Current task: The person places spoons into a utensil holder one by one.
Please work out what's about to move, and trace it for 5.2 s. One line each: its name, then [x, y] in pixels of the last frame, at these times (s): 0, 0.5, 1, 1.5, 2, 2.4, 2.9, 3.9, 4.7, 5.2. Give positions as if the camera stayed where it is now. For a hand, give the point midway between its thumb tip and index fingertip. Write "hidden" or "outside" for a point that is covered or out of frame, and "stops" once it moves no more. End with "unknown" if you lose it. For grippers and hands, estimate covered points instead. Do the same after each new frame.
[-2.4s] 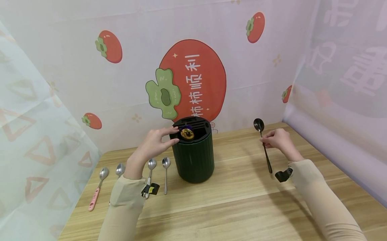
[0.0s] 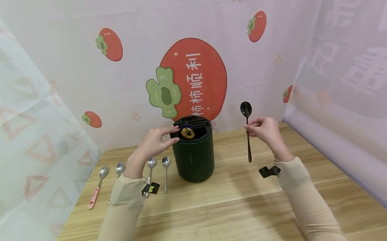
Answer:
long black spoon: [248, 132] [241, 129] [236, 124] [231, 119] [226, 115] [221, 112] [217, 109] [209, 102] [206, 103] [204, 108]
right hand: [248, 127] [240, 124] [235, 120] [230, 114] [226, 112] [221, 108] [216, 106] [209, 98] [205, 99] [204, 104]

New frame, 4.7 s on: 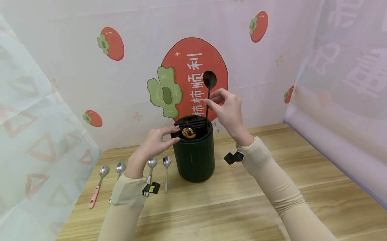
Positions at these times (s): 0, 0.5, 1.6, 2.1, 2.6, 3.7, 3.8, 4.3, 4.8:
long black spoon: [208, 103] [206, 108] [205, 118] [205, 121] [202, 123] [199, 126] [185, 130] stops
right hand: [206, 99] [205, 104] [204, 113] [203, 115] [202, 118] [203, 121] [204, 120] [207, 120] [211, 121]

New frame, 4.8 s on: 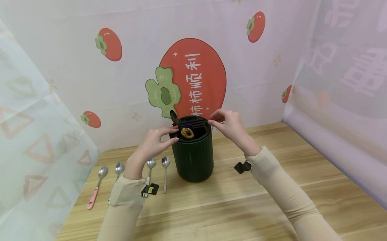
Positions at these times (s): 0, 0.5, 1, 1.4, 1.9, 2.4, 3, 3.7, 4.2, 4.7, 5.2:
right hand: [209, 121] [208, 125] [202, 133] stops

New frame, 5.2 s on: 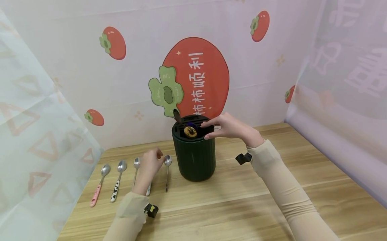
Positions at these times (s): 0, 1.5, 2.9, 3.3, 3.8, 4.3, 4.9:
left hand: [163, 158] [165, 168] [169, 171] stops

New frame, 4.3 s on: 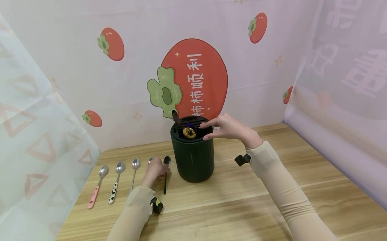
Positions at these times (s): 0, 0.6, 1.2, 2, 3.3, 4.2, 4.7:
plain silver spoon: [166, 175] [166, 176] [165, 174] [164, 169] [162, 144] [162, 131] [160, 124]
left hand: [167, 173] [166, 173] [166, 172] [164, 166] [161, 141] [161, 127] [160, 120]

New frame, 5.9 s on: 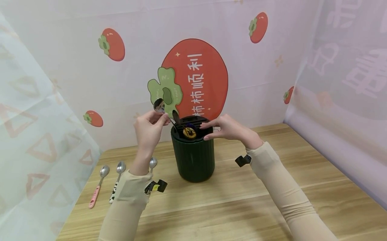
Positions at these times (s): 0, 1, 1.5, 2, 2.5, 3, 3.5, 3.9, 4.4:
plain silver spoon: [171, 120] [175, 123] [178, 126] [179, 126] [183, 128] [183, 130] hidden hidden hidden
left hand: [167, 115] [170, 118] [173, 121] [175, 122] [179, 123] [178, 126] [164, 129] [158, 138] [154, 149]

